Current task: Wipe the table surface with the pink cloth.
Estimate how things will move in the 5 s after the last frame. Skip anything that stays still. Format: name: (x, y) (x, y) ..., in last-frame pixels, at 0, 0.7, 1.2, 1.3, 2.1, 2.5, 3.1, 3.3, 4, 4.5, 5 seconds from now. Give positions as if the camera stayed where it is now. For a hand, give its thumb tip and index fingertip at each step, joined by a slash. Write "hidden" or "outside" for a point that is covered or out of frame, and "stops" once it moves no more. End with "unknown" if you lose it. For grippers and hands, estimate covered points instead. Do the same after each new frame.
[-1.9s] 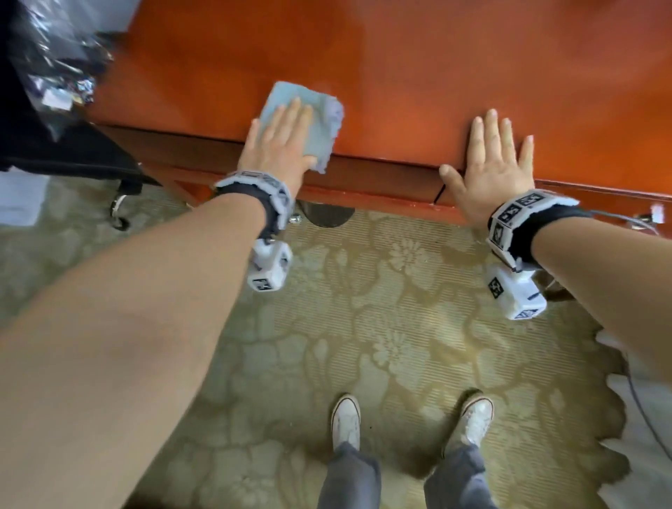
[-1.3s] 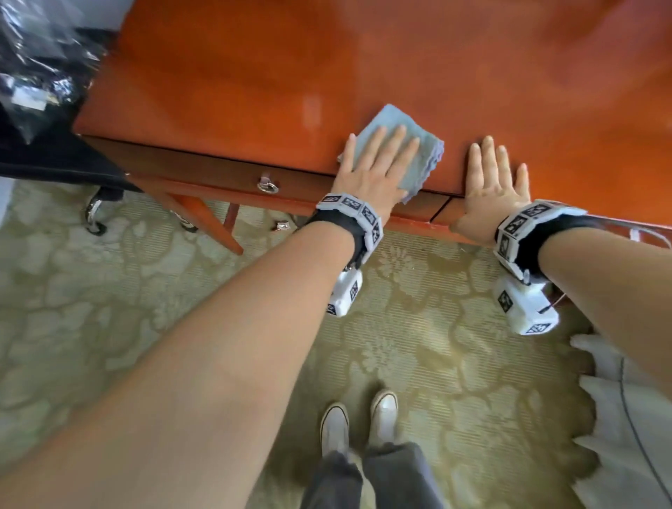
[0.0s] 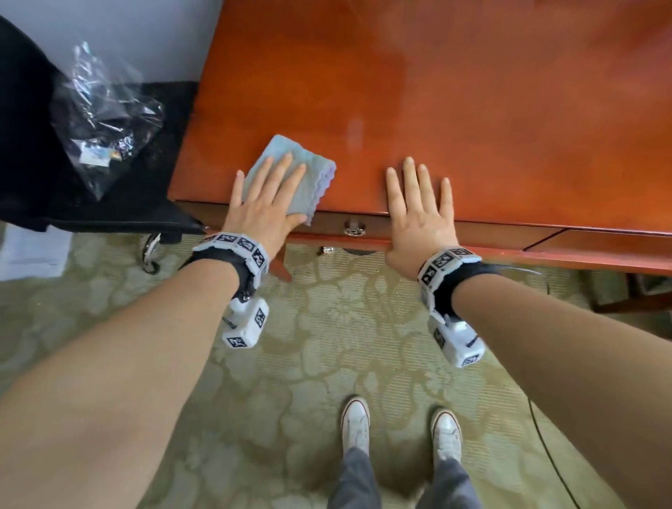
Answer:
pale blue and pink cloth: (294, 176) (303, 176) (190, 175) (187, 175) (150, 188) (249, 190) (325, 183) (430, 179) outside outside outside
left hand: (301, 214)/(296, 165) (313, 218)/(312, 168) (182, 206)/(181, 158) (176, 207)/(173, 157) (151, 209)/(139, 184) (303, 232)/(266, 175) (298, 232)/(263, 174) (306, 239)/(265, 174) (583, 268)/(627, 189) (617, 269)/(662, 193) outside
right hand: (393, 245)/(396, 171) (391, 250)/(394, 170) (389, 248)/(395, 169) (386, 250)/(394, 170) (321, 250)/(318, 176) (334, 233)/(325, 163) (303, 221)/(315, 172) (399, 210)/(420, 163) (624, 238)/(645, 192) outside outside

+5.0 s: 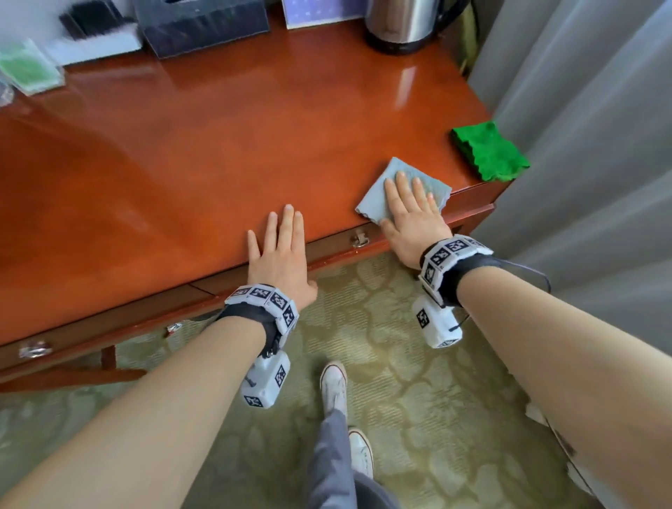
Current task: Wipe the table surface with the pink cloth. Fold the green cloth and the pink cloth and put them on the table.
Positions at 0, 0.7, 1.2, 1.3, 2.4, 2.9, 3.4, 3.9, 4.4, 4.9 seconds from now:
pale blue and pink cloth: (402, 193) (391, 164) (404, 165) stops
green cloth: (489, 151) (489, 151) (481, 150) (479, 152) (467, 169) (508, 58) outside outside outside outside
left hand: (313, 279)/(296, 212) (341, 231)/(340, 186) (422, 127)/(440, 138) (447, 122)/(461, 135) (488, 125)/(491, 128) outside outside outside outside outside
right hand: (384, 217)/(392, 179) (396, 178)/(399, 142) (535, 141)/(519, 135) (525, 148)/(517, 144) (516, 135)/(506, 145) outside outside outside outside outside

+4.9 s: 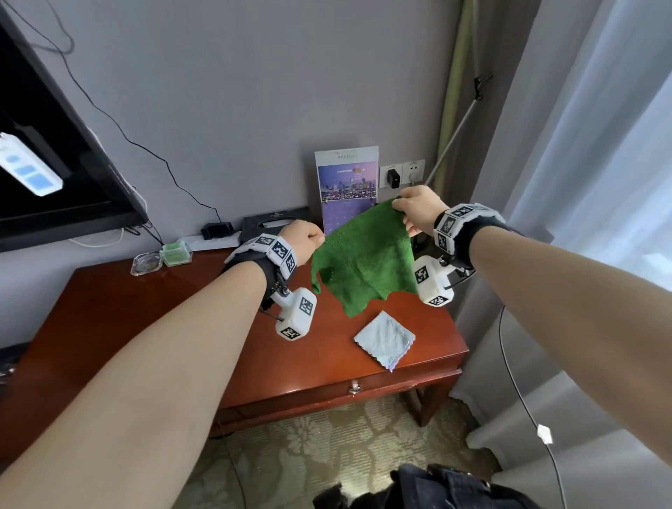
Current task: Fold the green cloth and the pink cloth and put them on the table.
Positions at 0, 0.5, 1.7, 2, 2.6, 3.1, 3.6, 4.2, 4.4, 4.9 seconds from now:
green cloth: (365, 258) (327, 276) (282, 227) (278, 227) (292, 267) (305, 300) (303, 289) (304, 293) (305, 292) (311, 288)
left hand: (320, 237)/(323, 241) (324, 237)/(322, 221) (260, 182)/(250, 196) (242, 202)/(241, 206) (256, 277)/(258, 277) (271, 332)/(272, 332) (266, 287)/(270, 288) (269, 283)/(272, 283) (268, 280)/(270, 277) (306, 281)/(308, 280)
right hand: (395, 205)/(393, 212) (320, 219)/(317, 225) (317, 226)/(318, 221) (318, 218)/(312, 214) (329, 270)/(324, 267) (343, 319)/(339, 317) (335, 278)/(332, 278) (336, 276)/(332, 276) (339, 273)/(340, 271) (342, 276)/(338, 274)

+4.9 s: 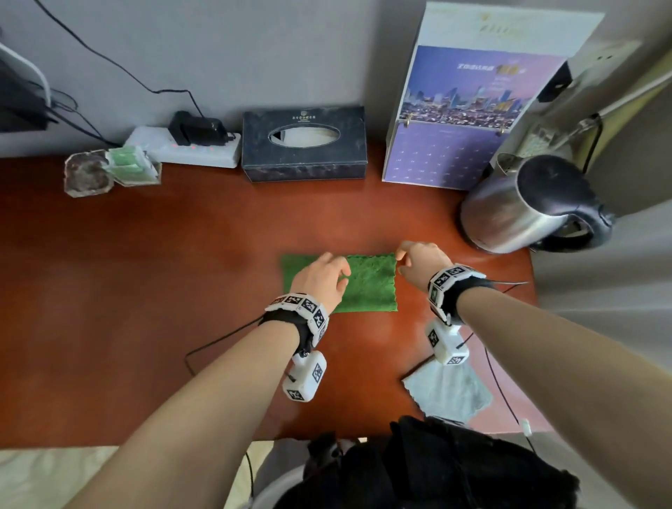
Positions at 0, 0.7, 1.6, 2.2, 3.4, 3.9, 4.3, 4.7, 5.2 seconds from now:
green cloth: (352, 282) (334, 281) (298, 290) (304, 286) (310, 278) (315, 257) (288, 271) (144, 394) outside
left hand: (346, 276)/(348, 273) (388, 301)/(381, 290) (273, 315)/(277, 310) (279, 267)/(273, 251) (316, 260)/(314, 251) (319, 232)/(321, 227) (257, 233)/(254, 232) (86, 380)/(90, 341) outside
right hand: (401, 267)/(395, 259) (391, 259)/(390, 258) (288, 261)/(288, 257) (314, 268)/(341, 269) (326, 254)/(323, 255) (342, 266)/(342, 263) (316, 267)/(324, 255) (165, 386)/(170, 385) outside

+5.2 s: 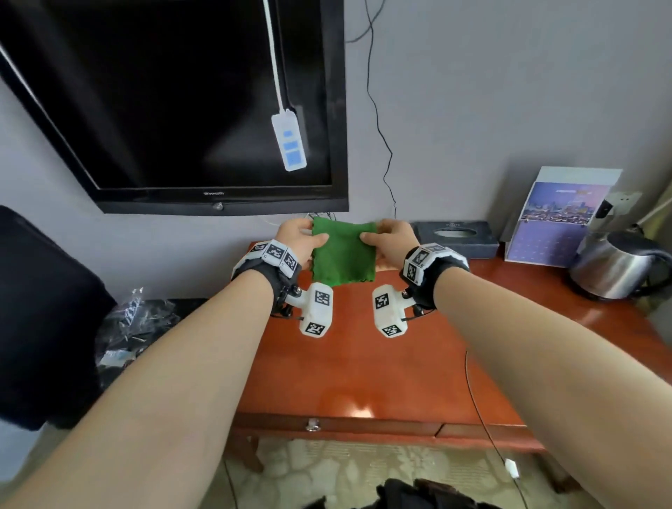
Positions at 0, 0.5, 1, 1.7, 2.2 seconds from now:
green cloth: (343, 252) (238, 285) (243, 289) (250, 290) (249, 289)
left hand: (322, 237)/(321, 229) (221, 280)/(219, 264) (231, 291)/(232, 274) (237, 295)/(242, 278) (246, 309)/(249, 288)
right hand: (359, 239)/(363, 232) (255, 272)/(255, 259) (262, 283)/(255, 269) (272, 287)/(265, 282) (256, 306)/(257, 286)

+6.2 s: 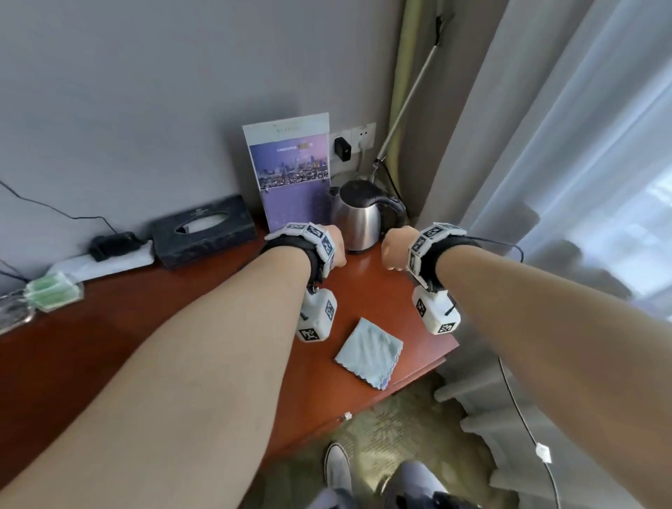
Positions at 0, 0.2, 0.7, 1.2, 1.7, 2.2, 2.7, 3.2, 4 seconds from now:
pale blue and pink cloth: (370, 353) (370, 353) (365, 350) (368, 350) (370, 349) (372, 337) (327, 276) (312, 271) (322, 309)
left hand: (339, 262)/(337, 266) (342, 307)/(350, 307) (367, 389)/(378, 371) (378, 387)/(378, 370) (373, 366)/(372, 366) (350, 297)/(355, 298) (293, 233)/(297, 234) (256, 235)/(259, 239) (283, 342)/(287, 343)
right hand: (393, 271)/(397, 268) (379, 305)/(377, 308) (380, 366)/(377, 352) (383, 362)/(378, 353) (386, 362)/(377, 354) (377, 321)/(378, 317) (358, 283)/(357, 279) (359, 250)/(345, 248) (378, 313)/(369, 316)

